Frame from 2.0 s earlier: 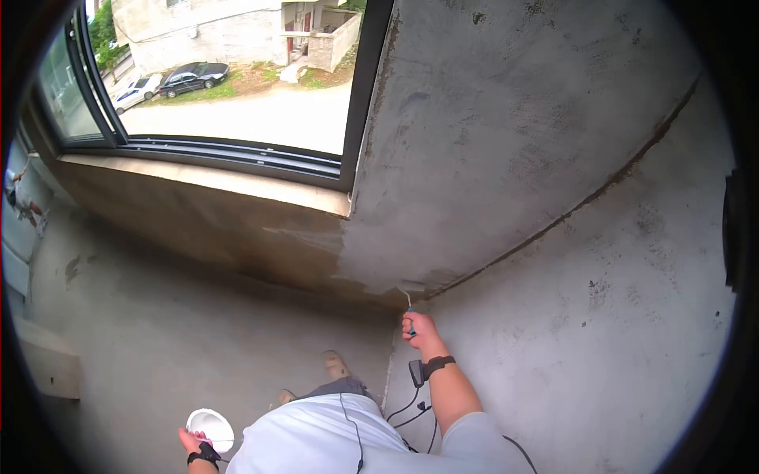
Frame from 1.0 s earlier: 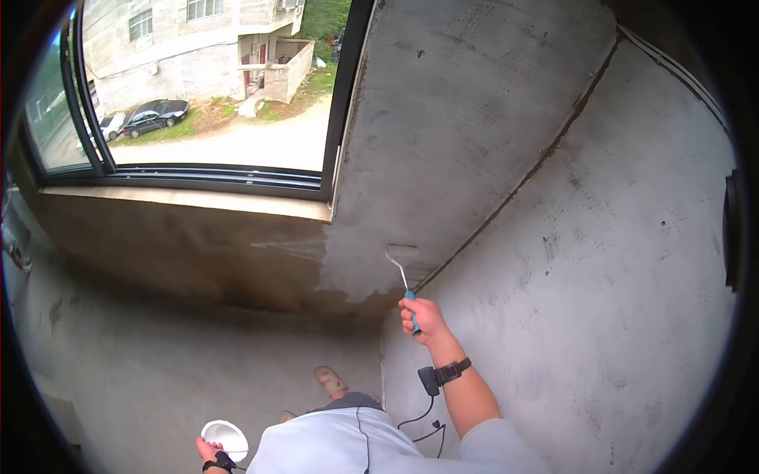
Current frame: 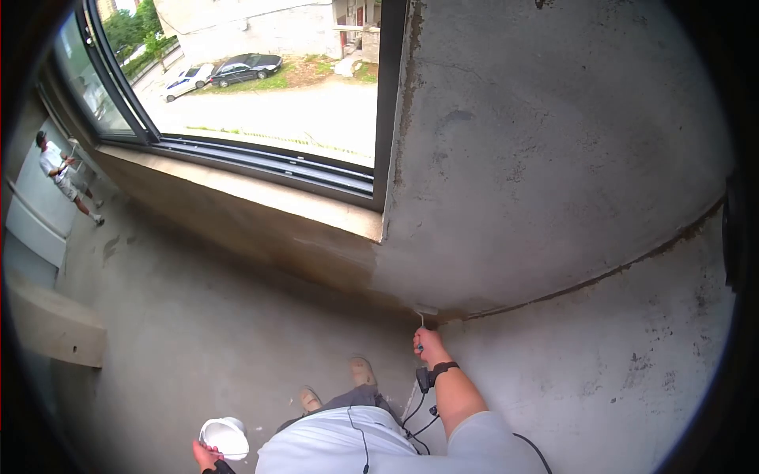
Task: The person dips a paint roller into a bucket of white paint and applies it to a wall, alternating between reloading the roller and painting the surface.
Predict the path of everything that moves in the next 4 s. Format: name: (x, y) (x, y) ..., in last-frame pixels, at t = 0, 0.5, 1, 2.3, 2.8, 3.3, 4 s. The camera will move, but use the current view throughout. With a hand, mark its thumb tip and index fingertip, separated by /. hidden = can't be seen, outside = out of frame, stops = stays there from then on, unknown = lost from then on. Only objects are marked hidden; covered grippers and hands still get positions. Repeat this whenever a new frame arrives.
small paint roller with blue handle: (422, 322) (418, 317) (416, 320) (424, 348) (410, 338) (407, 328) (399, 318)
small white paint bucket: (224, 438) (226, 450) (219, 432) (223, 419) (226, 427) (223, 424) (225, 438)
left hand: (196, 440)/(203, 446) (203, 454)/(211, 456) (192, 438)/(195, 443) (210, 416)/(214, 417) (217, 413)/(231, 420) (203, 417)/(208, 419) (198, 436)/(202, 439)
right hand: (418, 331)/(420, 334) (415, 327)/(417, 329) (412, 330)/(413, 332) (419, 379)/(415, 381) (404, 369)/(398, 370) (403, 354)/(398, 356) (398, 329)/(397, 333)

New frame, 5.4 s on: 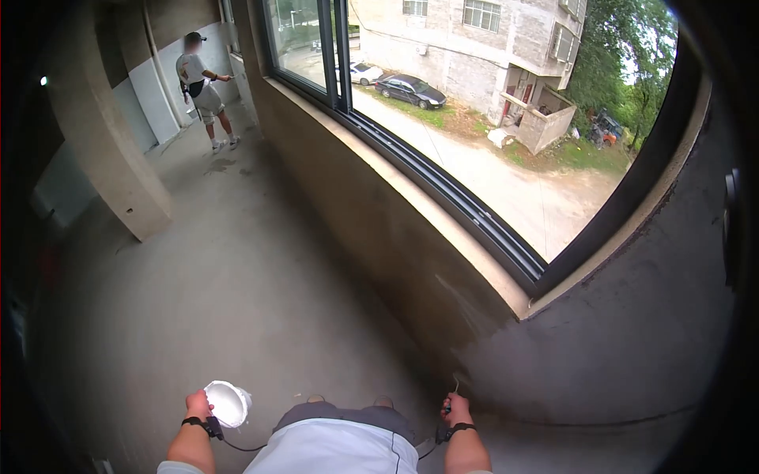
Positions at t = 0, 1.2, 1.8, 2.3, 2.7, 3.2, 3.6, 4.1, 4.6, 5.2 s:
small paint roller with blue handle: (457, 386) (506, 403) (488, 401) (476, 389) (469, 384) (454, 386) (464, 421) (495, 424) (494, 417) (488, 415)
small white paint bucket: (226, 404) (239, 370) (226, 389) (223, 396) (206, 414) (223, 391) (245, 371) (246, 365) (242, 366) (250, 377)
left hand: (205, 392)/(208, 394) (227, 357)/(228, 365) (217, 376)/(217, 374) (192, 380)/(198, 391) (170, 388)/(177, 404) (195, 374)/(196, 384) (229, 356)/(229, 364) (232, 346)/(231, 354) (220, 345)/(220, 356) (228, 358)/(227, 368)
right hand: (451, 395)/(451, 397) (488, 427)/(480, 426) (487, 410)/(480, 412) (478, 392)/(475, 393) (469, 387)/(469, 388) (452, 390)/(449, 392) (454, 430)/(451, 431) (479, 437)/(478, 441) (480, 428)/(480, 432) (481, 422)/(482, 425)

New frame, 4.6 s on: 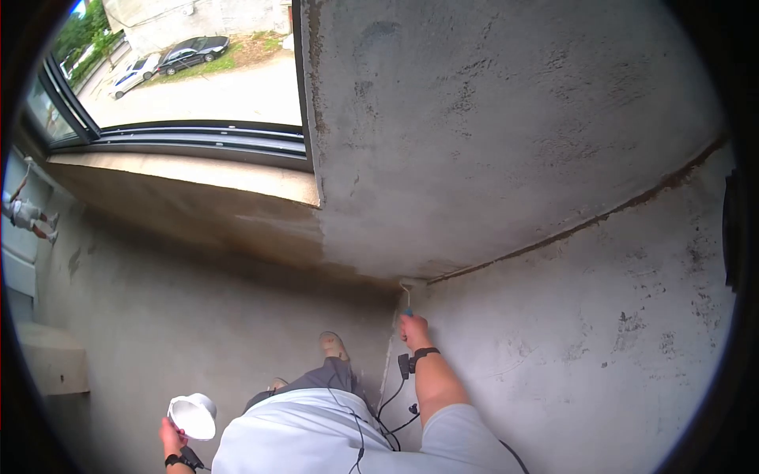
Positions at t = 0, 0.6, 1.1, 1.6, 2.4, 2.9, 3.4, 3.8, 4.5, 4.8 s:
small paint roller with blue handle: (408, 297) (403, 297) (409, 305) (421, 320) (406, 320) (314, 311) (334, 327) (363, 341) (341, 336) (329, 339)
small white paint bucket: (192, 416) (204, 419) (198, 422) (191, 407) (210, 425) (208, 429) (213, 412) (221, 390) (218, 342) (221, 329)
left hand: (166, 416)/(174, 424) (178, 420)/(186, 428) (175, 417)/(180, 423) (175, 399)/(181, 403) (190, 416)/(197, 418) (197, 425)/(201, 428) (204, 412)/(208, 415) (218, 396)/(217, 399) (217, 344)/(215, 348) (213, 328)/(214, 335)
right hand: (403, 316)/(407, 319) (403, 308)/(405, 310) (406, 320)/(409, 324) (416, 345)/(416, 354) (395, 369)/(411, 361) (349, 359)/(358, 352) (359, 354)/(366, 352) (381, 367)/(390, 366) (356, 359)/(365, 359) (349, 360)/(358, 359)

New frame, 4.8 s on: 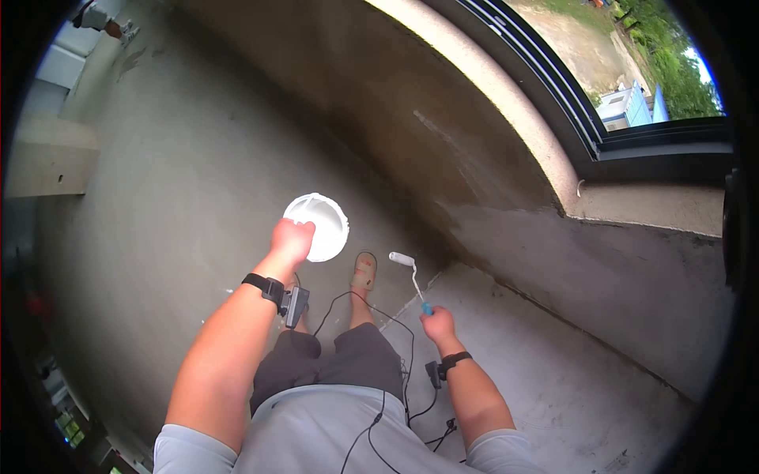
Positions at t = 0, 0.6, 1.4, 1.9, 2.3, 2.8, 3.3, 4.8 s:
small paint roller with blue handle: (414, 280) (440, 294) (230, 253) (233, 297) (247, 325) (273, 311) (298, 313) (326, 325)
small white paint bucket: (317, 228) (170, 241) (155, 217) (190, 273) (207, 296) (229, 275) (248, 286) (280, 313)
left hand: (307, 225)/(302, 229) (142, 214)/(142, 228) (143, 191)/(151, 196) (175, 233)/(196, 247) (193, 259)/(221, 268) (220, 234)/(239, 250) (232, 234)/(247, 257) (289, 285)/(301, 299)
right hand: (422, 313)/(429, 314) (440, 321)/(444, 325) (280, 327)/(287, 321) (257, 329)/(265, 324) (259, 344)/(279, 333) unknown

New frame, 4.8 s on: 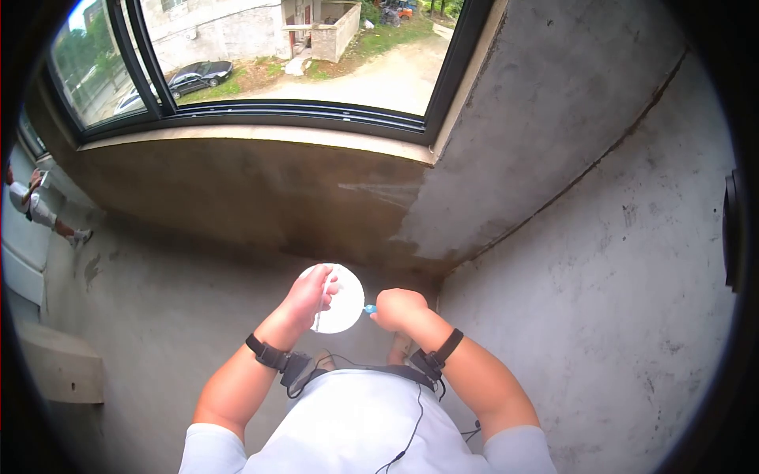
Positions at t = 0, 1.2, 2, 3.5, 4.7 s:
small paint roller with blue handle: (366, 309) (373, 296) (354, 284) (321, 283) (356, 278)
small white paint bucket: (333, 297) (336, 290) (308, 279) (263, 289) (310, 271)
left hand: (330, 268)/(340, 279) (331, 250)/(338, 267) (293, 236)/(307, 252) (248, 246)/(262, 246) (288, 239)/(305, 244)
right hand: (380, 316)/(391, 316) (395, 315)/(407, 313) (386, 306)/(395, 301) (351, 304)/(359, 304) (386, 302)/(394, 302)

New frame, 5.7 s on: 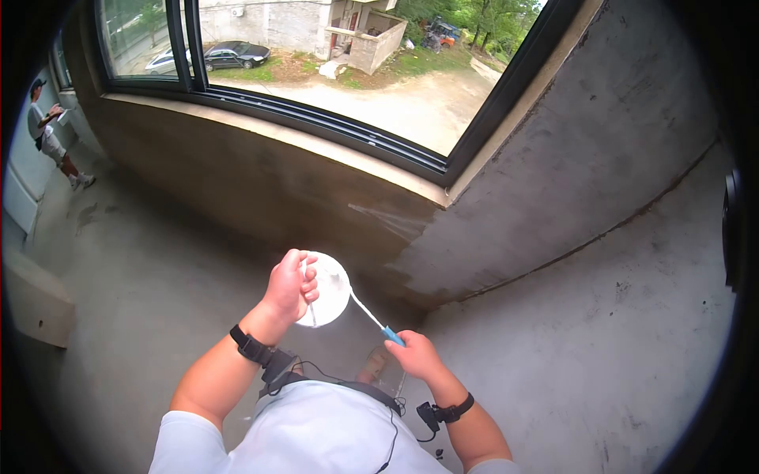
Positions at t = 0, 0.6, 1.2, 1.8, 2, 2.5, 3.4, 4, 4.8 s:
small paint roller with blue handle: (363, 308) (391, 331) (398, 325) (402, 302) (400, 298) (397, 300) (385, 304) (390, 300) (389, 295)
small white paint bucket: (318, 289) (357, 309) (376, 315) (356, 328) stops
left hand: (306, 254)/(317, 260) (360, 287)/(368, 292) (376, 305)/(380, 306) (356, 317)/(360, 319) stops
right hand: (390, 344)/(396, 347) (400, 373)/(401, 378) (403, 358)/(401, 359) (401, 330)/(394, 333) (397, 322)/(390, 325) (396, 322)/(390, 326) (382, 325)/(377, 329) (384, 323)/(379, 326) (381, 318)/(376, 322)

